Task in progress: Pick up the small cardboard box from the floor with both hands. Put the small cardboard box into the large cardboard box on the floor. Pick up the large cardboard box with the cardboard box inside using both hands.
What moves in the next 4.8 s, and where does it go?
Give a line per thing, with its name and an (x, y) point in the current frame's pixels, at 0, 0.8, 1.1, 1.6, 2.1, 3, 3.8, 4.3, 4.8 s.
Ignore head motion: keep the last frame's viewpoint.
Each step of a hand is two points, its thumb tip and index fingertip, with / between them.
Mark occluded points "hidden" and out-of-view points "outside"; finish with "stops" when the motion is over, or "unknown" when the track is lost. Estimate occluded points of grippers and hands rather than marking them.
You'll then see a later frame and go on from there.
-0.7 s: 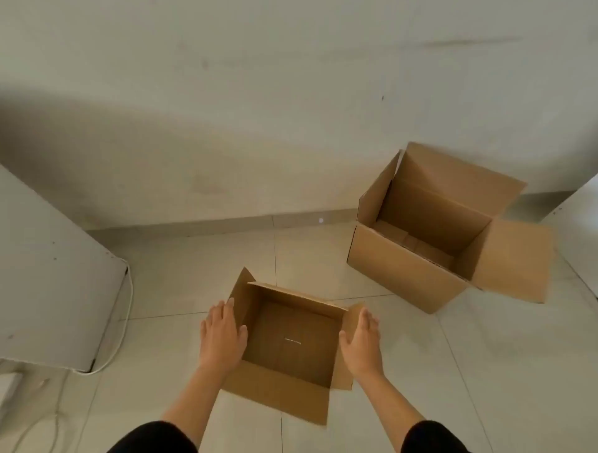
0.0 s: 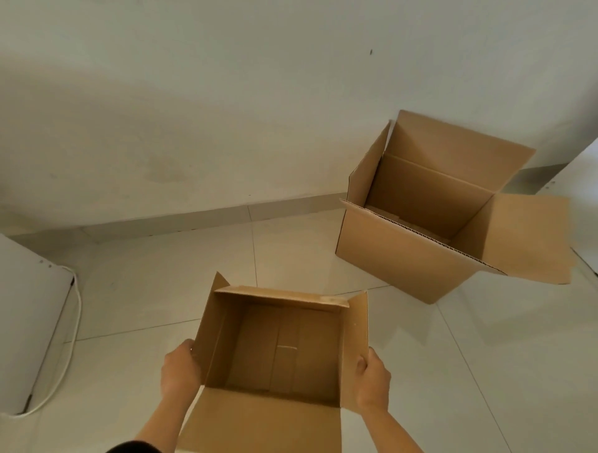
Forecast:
small cardboard box: (282, 355) (342, 300) (398, 249) (448, 201) (430, 205) (410, 226) stops
left hand: (184, 357)/(196, 348) (149, 195)/(177, 192) (303, 8)/(330, 25) outside (422, 43)/(418, 50) (422, 84)/(426, 77) (492, 71)/(480, 64) (505, 134)/(485, 131) (469, 222)/(430, 201)
right hand: (362, 356)/(364, 351) outside outside outside outside (564, 131)/(579, 130) outside outside (541, 152)/(533, 133)

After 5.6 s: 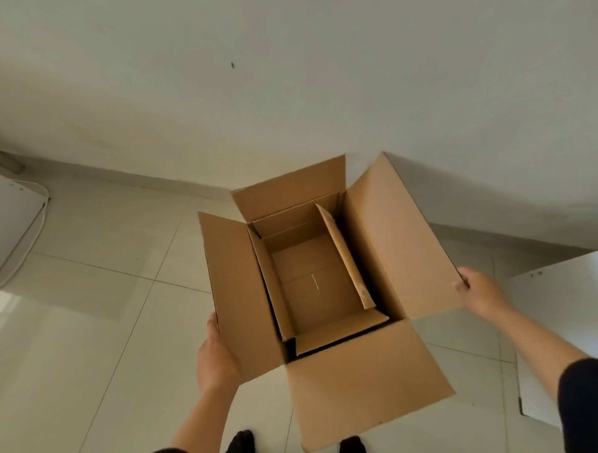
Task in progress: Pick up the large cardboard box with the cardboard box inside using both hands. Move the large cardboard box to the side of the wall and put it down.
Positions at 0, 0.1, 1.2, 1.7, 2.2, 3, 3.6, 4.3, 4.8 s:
small cardboard box: (313, 278) (327, 285) (464, 330) (456, 327) (476, 304) (486, 277) (502, 281) (481, 275) (480, 271)
large cardboard box: (322, 285) (358, 298) outside outside outside outside outside outside outside
left hand: (218, 351)/(214, 311) (232, 357)/(224, 312) (395, 392)/(393, 337) (419, 411)/(417, 393) (439, 354)/(435, 339) (469, 308)/(466, 296) (520, 303)/(524, 318) (498, 290)/(494, 254) (477, 285)/(462, 259)
right hand: (456, 283)/(453, 280) (484, 313)/(482, 307) outside outside outside (591, 356)/(582, 349) (592, 359)/(576, 351) (584, 352)/(567, 344) (585, 333)/(570, 333)

